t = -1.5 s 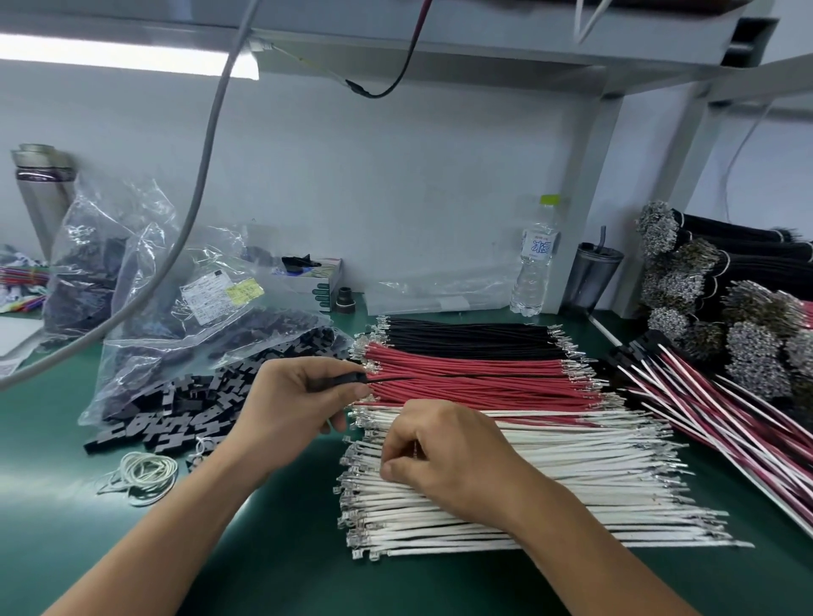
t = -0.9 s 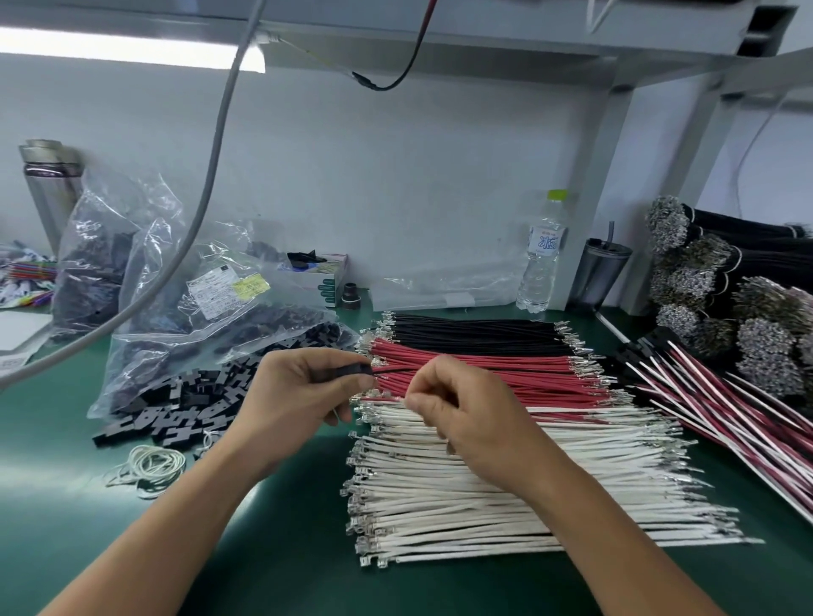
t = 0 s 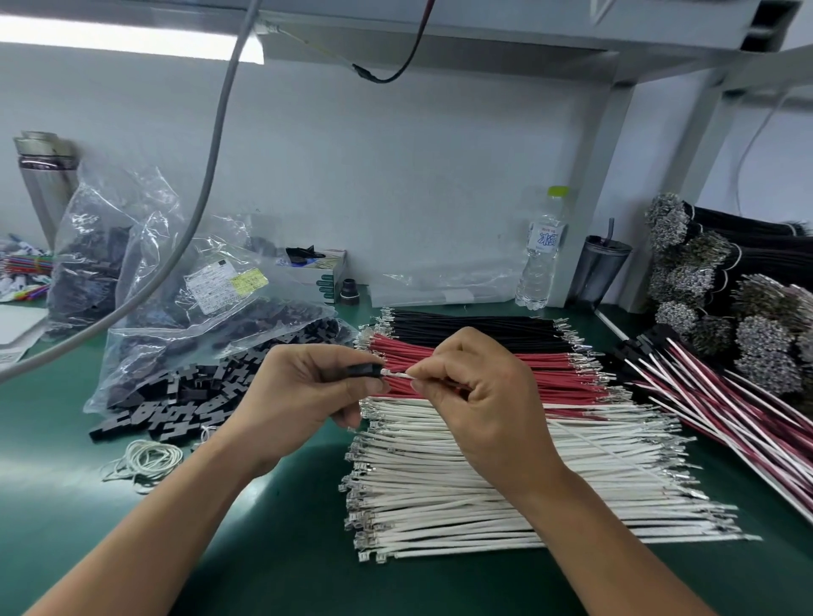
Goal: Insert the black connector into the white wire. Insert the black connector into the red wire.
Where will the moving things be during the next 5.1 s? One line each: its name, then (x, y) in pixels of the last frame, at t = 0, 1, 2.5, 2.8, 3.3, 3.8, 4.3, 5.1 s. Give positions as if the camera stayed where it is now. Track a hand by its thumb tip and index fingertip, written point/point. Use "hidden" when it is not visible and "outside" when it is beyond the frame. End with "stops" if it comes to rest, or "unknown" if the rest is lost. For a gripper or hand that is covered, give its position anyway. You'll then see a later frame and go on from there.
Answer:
black connector with wires: (363, 371) (369, 392) hidden hidden hidden hidden hidden hidden
white wire: (578, 406) (559, 407) hidden hidden hidden hidden hidden hidden
black connector: hidden hidden hidden hidden (340, 360) (355, 373) (353, 372) (360, 370)
black wire: hidden hidden hidden hidden (431, 295) (397, 366) (392, 371) (531, 387)
left hand: (377, 391)/(382, 367) (387, 411)/(399, 397) (336, 385)/(321, 384) (319, 378)/(329, 378) (350, 372)/(358, 343) (376, 385)/(375, 359) (372, 388)/(375, 362) (378, 384)/(379, 361)
right hand: (411, 379)/(408, 374) (399, 391)/(406, 397) (442, 328)/(429, 322) (421, 328)/(417, 324) (441, 302)/(428, 283) (409, 363)/(405, 366) (403, 368)/(397, 364) (397, 364)/(402, 369)

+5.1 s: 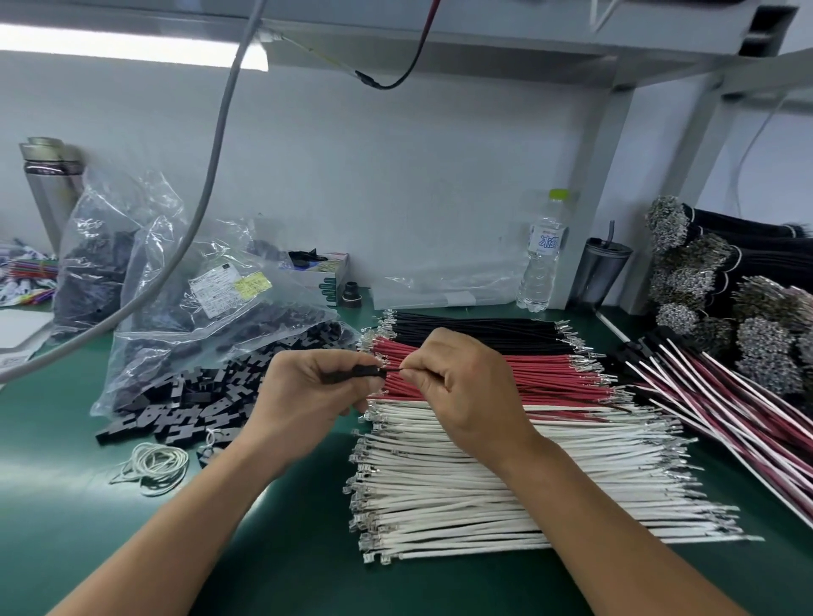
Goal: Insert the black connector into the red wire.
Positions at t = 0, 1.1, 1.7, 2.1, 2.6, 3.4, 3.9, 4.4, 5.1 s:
black connector: (363, 372) (337, 332) (358, 352) (361, 356) (360, 359) (362, 365) (366, 372) (369, 383) (355, 367)
black wire: (533, 389) (424, 314) (412, 331) (396, 347) (393, 350) (393, 355) hidden hidden (505, 387)
red wire: hidden hidden (457, 365) (537, 396) (544, 398) (549, 402) (558, 422) (560, 428) (492, 386)
left hand: (382, 386)/(383, 364) (335, 338)/(340, 330) (353, 353)/(368, 349) (354, 352)/(370, 351) (354, 354)/(371, 353) (356, 358)/(373, 362) (380, 388)/(380, 378) (389, 396)/(387, 395) (370, 373)/(372, 367)
right hand: (401, 367)/(405, 371) (426, 343)/(413, 338) (409, 356)/(406, 350) (407, 357)/(403, 351) (409, 357)/(403, 350) (407, 362)/(403, 359) (401, 374)/(401, 376) (403, 388)/(404, 391) (395, 424)/(406, 417)

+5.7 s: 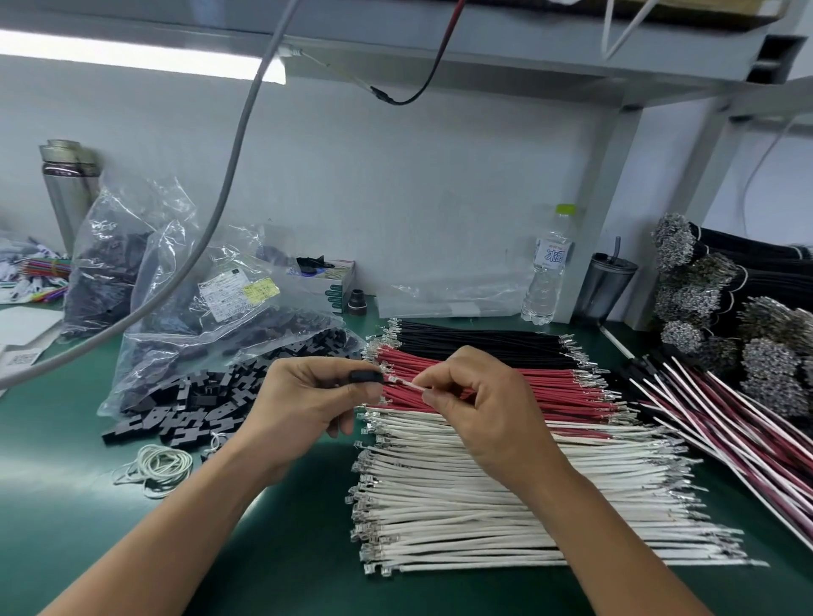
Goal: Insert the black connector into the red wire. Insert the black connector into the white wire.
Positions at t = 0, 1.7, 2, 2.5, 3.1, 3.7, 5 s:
black connector: (366, 376) (376, 395) (356, 362) hidden hidden hidden hidden
red wire: (546, 411) hidden (441, 378) hidden hidden hidden hidden
white wire: (553, 431) (542, 440) (441, 375) hidden hidden hidden hidden
left hand: (380, 391)/(381, 372) (393, 412)/(401, 400) (368, 378)/(377, 364) unknown
right hand: (422, 395)/(414, 387) (402, 395)/(411, 401) (413, 380)/(417, 358) unknown

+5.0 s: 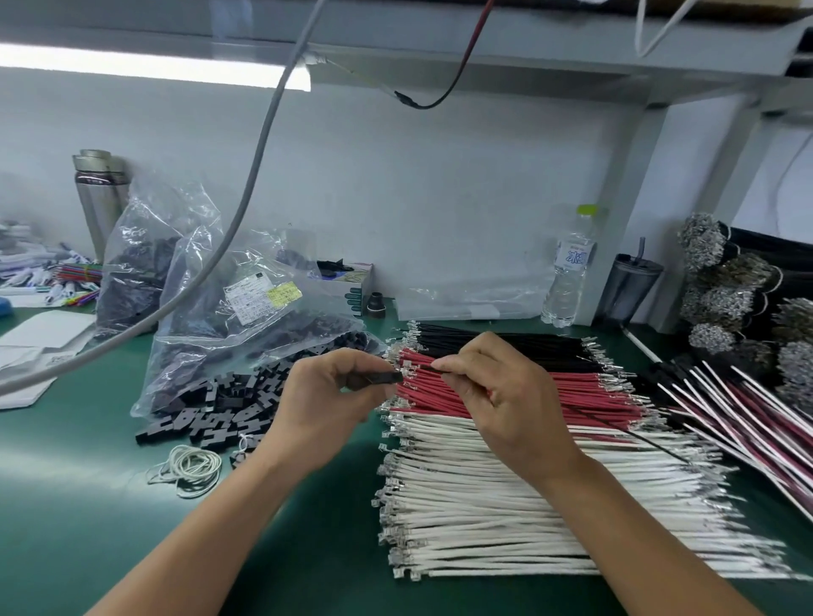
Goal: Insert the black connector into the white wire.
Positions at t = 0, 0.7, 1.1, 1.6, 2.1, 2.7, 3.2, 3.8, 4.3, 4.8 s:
black connector: (379, 377) (386, 378) (389, 387) (392, 392) (372, 356) (363, 343) (389, 367) (382, 369) (379, 374) (383, 379)
black wire: (578, 411) (575, 403) (569, 408) (559, 418) (471, 320) (465, 306) (454, 345) (429, 354) (419, 367) hidden
red wire: hidden hidden hidden hidden hidden (484, 376) (494, 382) (573, 401) (588, 396) (577, 419)
left hand: (391, 390)/(393, 370) (403, 393)/(399, 369) (403, 403)/(404, 380) (408, 405)/(410, 384) (385, 363)/(381, 352) (359, 347)/(364, 336) (381, 370)/(395, 360) (376, 368)/(390, 360) (374, 367)/(393, 365) (381, 370)/(397, 373)
right hand: (447, 372)/(437, 359) (441, 373)/(438, 370) (436, 386)/(429, 379) (421, 390)/(421, 389) (424, 394)/(425, 386) (452, 368)/(439, 368) (452, 377)/(437, 367) (445, 374)/(433, 360) (448, 376)/(436, 366) (438, 380)/(426, 370)

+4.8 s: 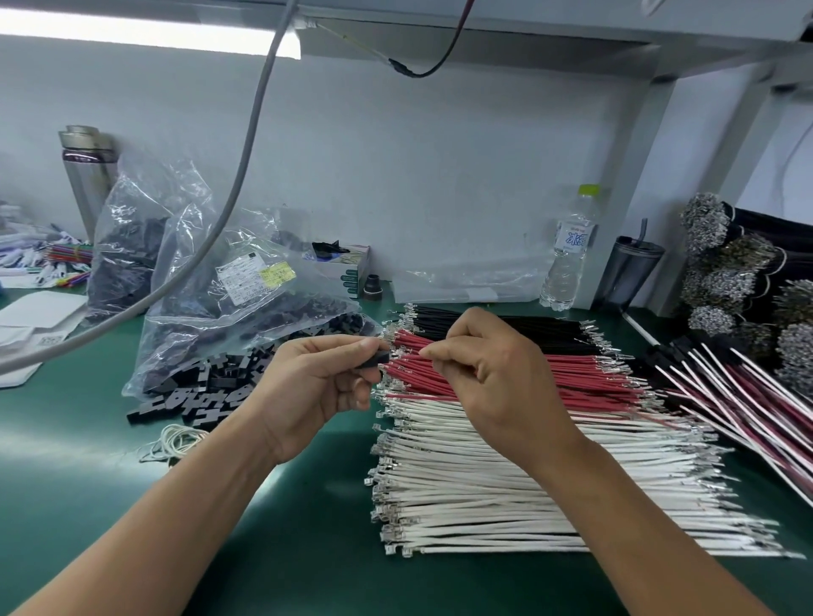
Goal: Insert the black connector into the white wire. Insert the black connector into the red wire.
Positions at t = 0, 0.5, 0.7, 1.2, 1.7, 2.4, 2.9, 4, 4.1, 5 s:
black connector: (376, 358) (382, 370) (387, 368) (387, 369) (386, 362) (388, 368) (394, 376) hidden hidden hidden
red wire: (572, 398) (576, 427) (582, 427) (514, 387) hidden hidden hidden hidden hidden hidden
white wire: hidden hidden hidden (553, 455) (573, 429) (584, 421) (567, 427) hidden hidden hidden
left hand: (373, 349)/(390, 352) (407, 381)/(402, 381) (409, 375)/(407, 377) (405, 380)/(402, 363) (399, 379)/(399, 361) (404, 388)/(405, 366) (411, 392)/(417, 379) unknown
right hand: (432, 359)/(420, 349) (416, 379)/(416, 381) (419, 376)/(420, 378) (404, 448)/(405, 435) (443, 382)/(437, 390) (437, 373)/(435, 372) (426, 378)/(427, 378) unknown

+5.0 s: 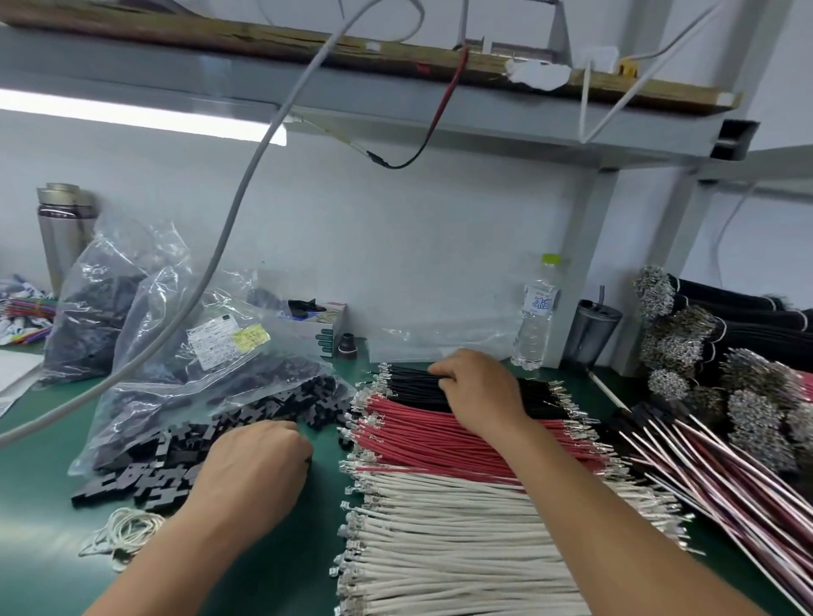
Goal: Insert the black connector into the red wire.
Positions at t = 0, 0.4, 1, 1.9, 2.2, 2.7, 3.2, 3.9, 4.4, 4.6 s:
black connector: hidden (312, 459) (330, 411) (355, 442) (361, 438) (347, 408) (328, 397) (338, 400) (351, 427) (349, 423)
black wire: hidden hidden (576, 444) (545, 453) (534, 464) (513, 423) (422, 372) (417, 384) (402, 402) (402, 400)
red wire: hidden hidden hidden hidden hidden hidden hidden (447, 431) (521, 468) (521, 473)
left hand: (302, 445)/(299, 455) (321, 447)/(323, 447) (327, 425)/(328, 401) (368, 460)/(372, 436) (369, 454)/(373, 433) (351, 419)/(354, 406) (326, 408)/(333, 400) (333, 414)/(341, 399) (347, 422)/(364, 417) (344, 418)/(361, 413)
right hand: (442, 374)/(429, 363) (423, 391)/(421, 388) (438, 398)/(427, 387) (403, 439)/(401, 428) (389, 433)/(388, 426) (397, 414)/(403, 418) (405, 436)/(403, 439) (414, 426)/(408, 426) (401, 422)/(391, 417) (403, 419)/(393, 413)

